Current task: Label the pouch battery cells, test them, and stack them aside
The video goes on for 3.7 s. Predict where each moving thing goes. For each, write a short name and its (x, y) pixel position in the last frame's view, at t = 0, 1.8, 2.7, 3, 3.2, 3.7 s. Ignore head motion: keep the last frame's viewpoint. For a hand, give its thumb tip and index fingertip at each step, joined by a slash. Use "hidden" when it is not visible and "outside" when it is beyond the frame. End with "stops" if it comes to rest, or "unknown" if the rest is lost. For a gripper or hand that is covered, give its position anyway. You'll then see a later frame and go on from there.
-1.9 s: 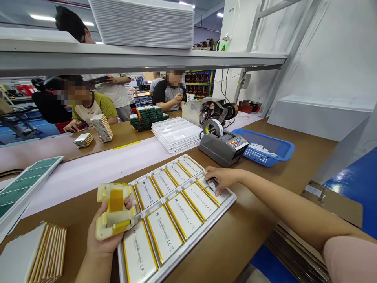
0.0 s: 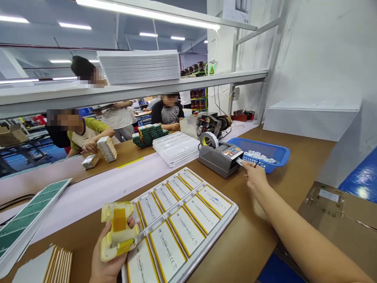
black tweezers: (256, 164) hidden (177, 206) (221, 171) (247, 151) (255, 155)
adhesive tape strip: (240, 162) (203, 213) stops

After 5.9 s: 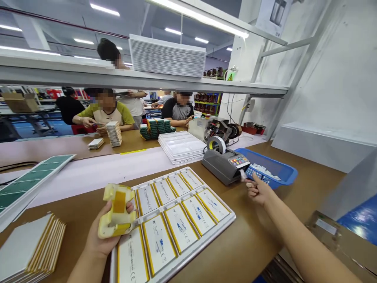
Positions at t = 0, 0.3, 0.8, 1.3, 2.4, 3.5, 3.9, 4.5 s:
yellow plastic battery jig: (118, 210) (118, 215) (111, 217) (108, 219) (104, 222) (105, 221) (106, 220) (107, 220)
black tweezers: (252, 185) (243, 178) (128, 261) hidden (120, 267) hidden hidden hidden
adhesive tape strip: (243, 175) (224, 170) (133, 274) (123, 281) stops
left hand: (115, 207)/(124, 201) (115, 207)/(123, 204) (102, 211)/(116, 204) (99, 213)/(113, 206) (98, 214)/(111, 207) (99, 213)/(110, 209) stops
right hand: (249, 169)/(246, 176) (225, 171)/(229, 175) outside/(134, 260) (125, 248)/(129, 245) (117, 266)/(124, 267) unknown

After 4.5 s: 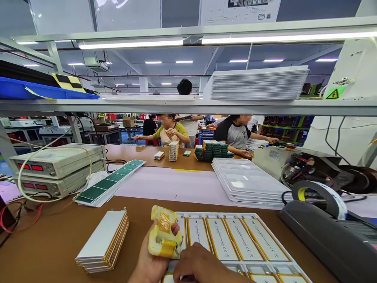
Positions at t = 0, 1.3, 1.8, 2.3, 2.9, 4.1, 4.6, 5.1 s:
black tweezers: hidden hidden hidden hidden outside (218, 271) outside outside

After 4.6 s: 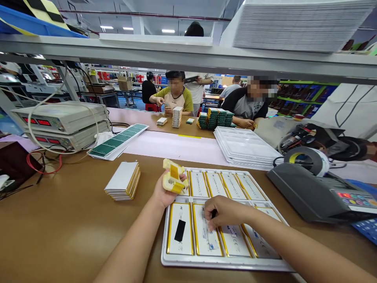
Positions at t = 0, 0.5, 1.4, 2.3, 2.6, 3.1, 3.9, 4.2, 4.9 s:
black tweezers: (213, 214) (213, 207) (234, 200) (259, 200) (260, 206) (270, 198) (276, 200) (279, 201) (280, 203)
left hand: (171, 169)/(179, 170) (172, 169)/(179, 169) (173, 167)/(180, 166) (174, 166)/(181, 163) (173, 166)/(180, 164) (174, 166)/(182, 163) stops
right hand: (208, 225)/(210, 220) (208, 222)/(210, 217) (231, 213)/(231, 209) (258, 214)/(259, 210) (259, 221)/(260, 216) (265, 211)/(264, 206) (273, 215)/(276, 210) (279, 220)/(277, 212) (281, 222)/(280, 214)

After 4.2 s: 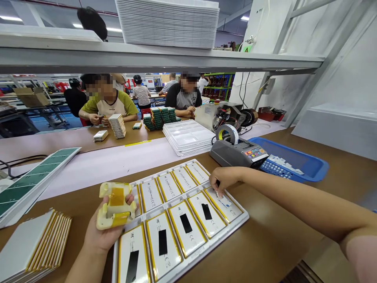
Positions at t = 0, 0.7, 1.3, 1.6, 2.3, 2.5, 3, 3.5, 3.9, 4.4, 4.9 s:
yellow plastic battery jig: (116, 205) (116, 204) (114, 204) (115, 204) (116, 205) (118, 211) (107, 225) (111, 224) (111, 225) (108, 237) (103, 228)
black tweezers: (217, 184) (218, 185) (230, 186) (237, 187) hidden hidden hidden hidden hidden hidden (188, 197)
yellow-edged pouch battery cell: (226, 205) (226, 205) (226, 205) (226, 205) (222, 201) (208, 185) (104, 217) (108, 215) (107, 219) (98, 234) (101, 225)
yellow-edged pouch battery cell: (198, 171) (198, 171) (198, 171) (198, 171) (198, 171) (198, 171) (198, 171) (198, 171) (200, 176) (122, 206) (103, 217)
adhesive tape strip: (226, 204) (226, 204) (226, 204) (226, 204) (222, 204) (207, 188) (101, 220) (105, 219) (102, 225) (93, 238) hidden
left hand: (112, 200)/(120, 190) (113, 199)/(120, 188) (111, 199)/(118, 188) (112, 199)/(118, 188) (110, 201)/(122, 191) (101, 206)/(121, 195) (87, 214)/(109, 197) (83, 213)/(113, 193) (84, 214)/(113, 197) (83, 219)/(114, 201) (82, 216)/(106, 200)
right hand: (220, 201)/(220, 194) (222, 203)/(221, 194) (293, 128)/(294, 142) (240, 180)/(242, 183) (222, 192)/(232, 200) (201, 182)/(212, 189) (137, 190)/(147, 190) (203, 169)/(202, 167) (200, 171)/(203, 174) (127, 198)/(131, 201) (187, 194)/(191, 197)

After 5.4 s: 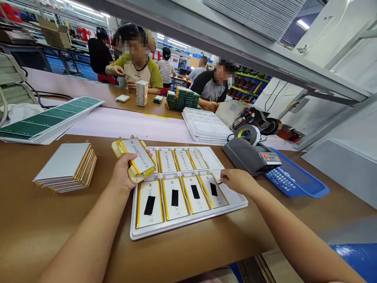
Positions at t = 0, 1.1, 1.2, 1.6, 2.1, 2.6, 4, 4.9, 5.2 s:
yellow plastic battery jig: (133, 162) (123, 162) (113, 159) (62, 152) (67, 148) (129, 148) (143, 168) (141, 173) (140, 170)
black tweezers: (221, 182) hidden hidden hidden hidden hidden (202, 155) (198, 165) (196, 169)
yellow-edged pouch battery cell: (137, 159) (119, 161) (108, 159) hidden hidden hidden hidden hidden hidden
yellow-edged pouch battery cell: (137, 155) (115, 162) (103, 160) (89, 160) (70, 159) (51, 158) stops
yellow-edged pouch battery cell: (214, 190) hidden hidden (205, 175) (203, 174) (202, 170) (143, 158) (140, 165) (140, 162)
yellow-edged pouch battery cell: (198, 159) (198, 159) (198, 159) (198, 159) (198, 159) (198, 159) (198, 159) (144, 158) (143, 157)
adhesive tape strip: (214, 189) hidden hidden (206, 174) (204, 173) (202, 170) (145, 157) hidden hidden
left hand: (138, 157)/(142, 145) (127, 153)/(127, 149) (119, 154)/(103, 137) (74, 159)/(56, 140) (80, 156)/(64, 147) (133, 138)/(125, 132) (124, 146)/(147, 145) (120, 149)/(145, 145) (114, 149)/(144, 144)

